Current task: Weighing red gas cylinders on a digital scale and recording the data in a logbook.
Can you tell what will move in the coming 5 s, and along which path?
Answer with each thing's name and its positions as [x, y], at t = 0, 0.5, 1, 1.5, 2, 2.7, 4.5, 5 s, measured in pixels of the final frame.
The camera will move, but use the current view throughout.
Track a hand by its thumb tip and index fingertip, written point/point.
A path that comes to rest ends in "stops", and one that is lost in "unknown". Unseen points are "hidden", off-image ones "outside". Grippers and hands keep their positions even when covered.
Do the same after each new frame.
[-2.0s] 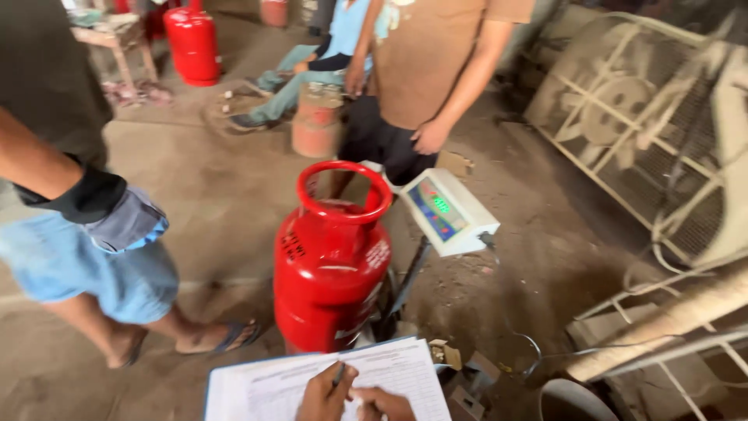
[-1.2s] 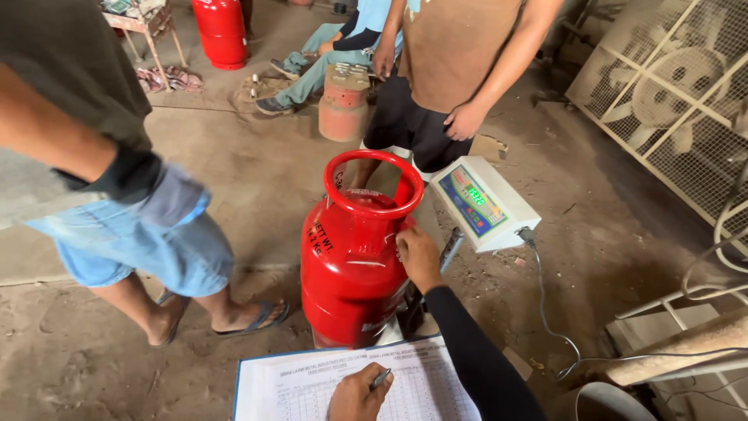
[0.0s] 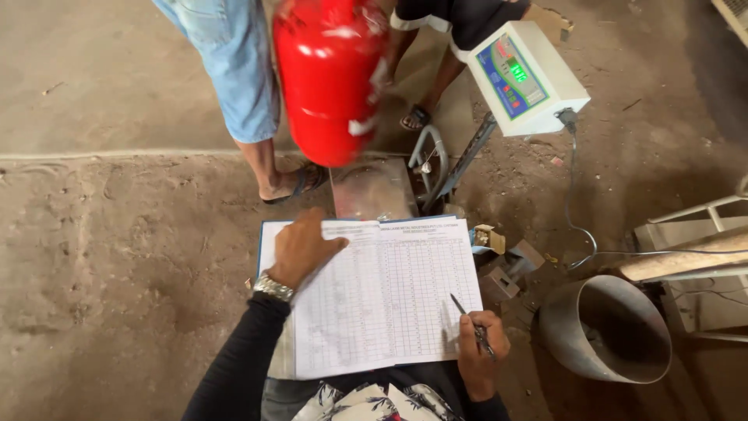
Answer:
black pen: [472, 324] [464, 303] [430, 274] [411, 279] [413, 278] [414, 278] [390, 212] [388, 210]
blue-covered logbook: [372, 297] [356, 306] [359, 312] [364, 310] [366, 314] [369, 312] [357, 276] [369, 262]
left hand: [345, 242]/[322, 222] [325, 261]/[300, 227] [384, 302]/[373, 259] [386, 297]/[373, 250] [386, 298]/[374, 252] [388, 295]/[376, 253] [404, 209]/[410, 218] [398, 202]/[406, 214]
right hand: [466, 316]/[472, 322] [455, 296]/[456, 287] [417, 265]/[413, 260] [397, 269]/[399, 274] [399, 270]/[402, 276] [400, 268]/[403, 275] [404, 279]/[401, 282] [412, 201]/[412, 201]

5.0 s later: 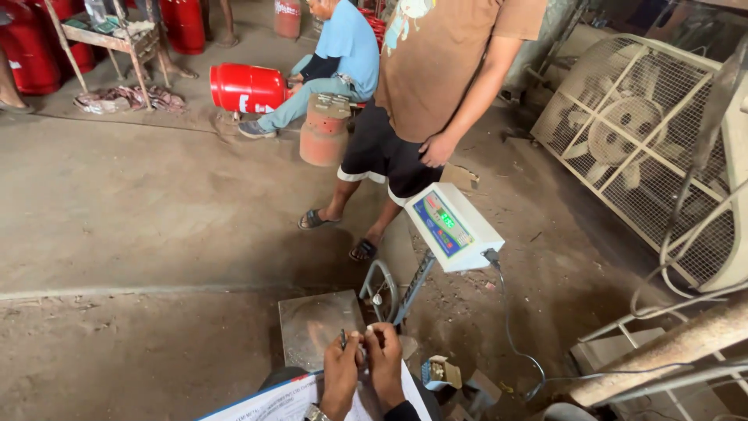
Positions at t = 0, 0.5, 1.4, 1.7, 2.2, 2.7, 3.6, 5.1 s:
black pen: [344, 340] [344, 342] [346, 344] [344, 345] [350, 343] [318, 359] hidden outside
blue-covered logbook: [321, 403] [316, 403] [343, 394] [339, 397] [333, 399] [301, 414] outside [311, 419]
small white chalk piece: hidden [228, 303] [416, 262] [415, 271] [432, 274] hidden hidden hidden
left hand: [354, 331]/[363, 344] [349, 342]/[351, 335] [356, 337]/[366, 345] [355, 337]/[366, 346] [359, 335]/[369, 347] [326, 342]/[336, 336] [334, 258]/[326, 246] [355, 416]/outside
right hand: [369, 330]/[368, 330] [229, 312]/[203, 256] [418, 254]/[444, 238] [420, 255]/[451, 239] [432, 266]/[446, 245] [336, 420]/[331, 414] outside outside

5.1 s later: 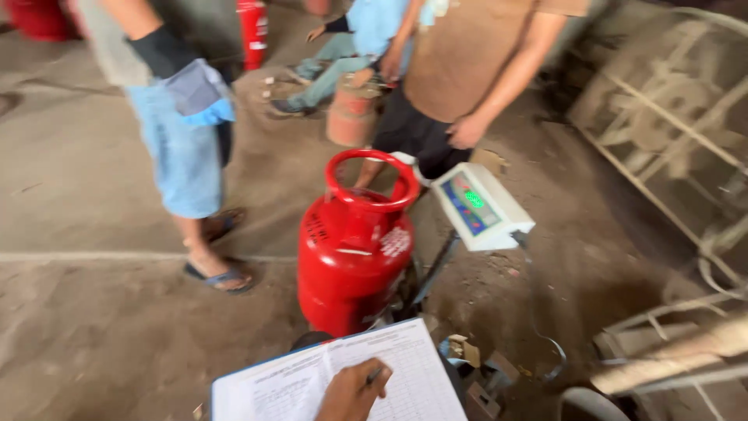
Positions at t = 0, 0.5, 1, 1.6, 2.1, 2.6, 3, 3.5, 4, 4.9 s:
black pen: [373, 377] [370, 386] [368, 395] [344, 388] [404, 386] [382, 398] [381, 397] [383, 403] stops
blue-covered logbook: [339, 381] [372, 376] outside outside outside outside outside outside stops
small white chalk piece: hidden [414, 307] hidden hidden [325, 367] hidden hidden hidden hidden hidden
right hand: [376, 391]/[383, 399] [419, 314]/[411, 302] [394, 239]/[397, 235] [373, 342]/[373, 336] [389, 388]/[392, 383] [356, 388]/[357, 390] [355, 388]/[355, 390] [358, 390]/[358, 389] [357, 391]/[358, 395] [361, 388]/[363, 396]

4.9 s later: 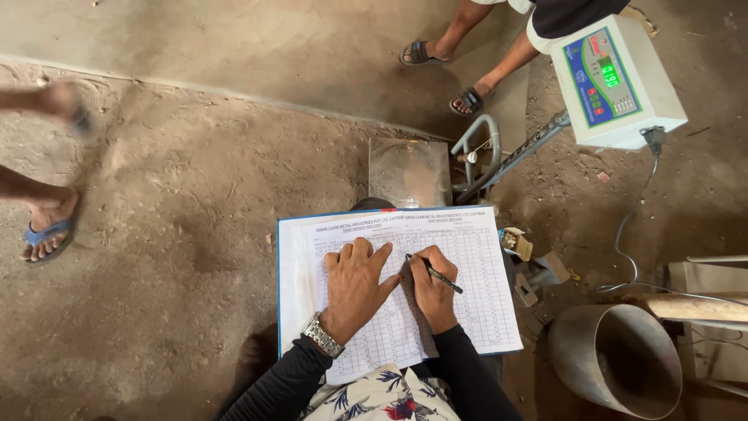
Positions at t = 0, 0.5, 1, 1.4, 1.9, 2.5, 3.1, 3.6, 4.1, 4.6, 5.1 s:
black pen: [436, 274] [441, 275] [398, 275] [370, 233] [413, 217] [416, 221] [422, 224] [422, 226] [424, 229] [425, 229] [414, 215]
blue-covered logbook: [397, 290] [392, 290] [399, 281] [399, 281] [399, 281] [396, 269] [403, 263] [403, 268] [395, 272] [398, 272] [392, 277]
left hand: [397, 281]/[390, 245] [405, 281]/[391, 248] [404, 239]/[421, 239] [385, 208]/[400, 211] [431, 211]/[434, 225] [432, 217]/[432, 230] [438, 220]/[438, 232] [440, 221]/[440, 227] [442, 226]/[441, 228] [443, 226]/[444, 231] [427, 213]/[429, 214]
right hand: [414, 257]/[415, 264] [421, 257]/[419, 262] [409, 265]/[418, 244] [410, 284]/[404, 281] [368, 337]/[357, 335] [434, 217]/[434, 217] [433, 219]/[433, 216] [433, 220]/[433, 217] [433, 220]/[431, 217] [434, 220]/[432, 218] [430, 226]/[429, 218]

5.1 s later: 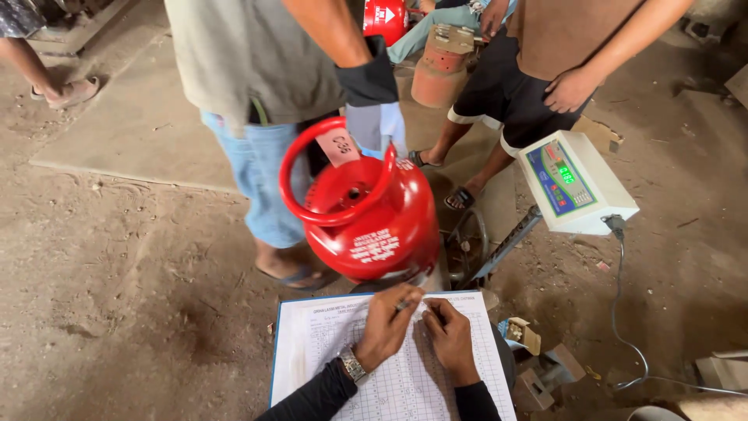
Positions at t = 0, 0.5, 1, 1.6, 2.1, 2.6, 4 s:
black pen: [407, 298] hidden hidden hidden hidden [414, 322] [420, 324]
blue-covered logbook: [389, 363] [393, 351] [403, 351] [403, 355] [400, 352] [396, 348] [389, 327]
left hand: [418, 296]/[421, 297] [396, 189]/[397, 171] [432, 185]/[425, 170] [456, 186]/[441, 177] [432, 209]/[438, 198] [429, 317]/[433, 330] [434, 319]/[429, 334]
right hand: [426, 311]/[425, 303] [421, 352]/[420, 340] [381, 352]/[377, 339] [337, 383]/[338, 377] unknown

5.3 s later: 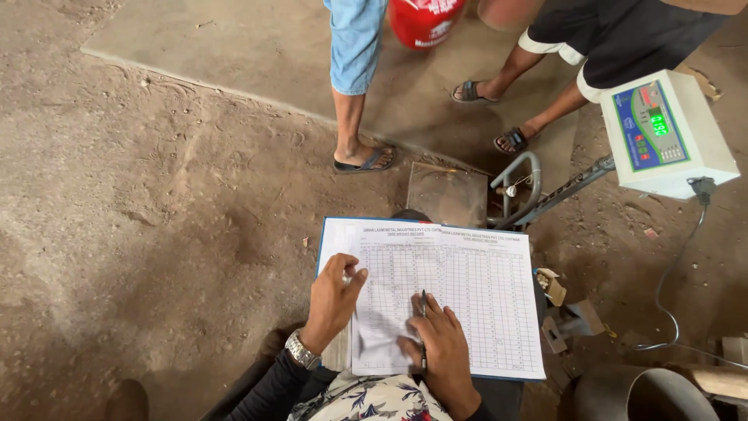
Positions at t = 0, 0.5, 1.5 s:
black pen: [423, 327] [603, 377] [475, 283]
left hand: [365, 273]/[355, 262] [397, 280]/[396, 242] [449, 282]/[451, 248]
right hand: [398, 342]/[411, 323] [585, 346]/[590, 329] [467, 271]/[463, 276]

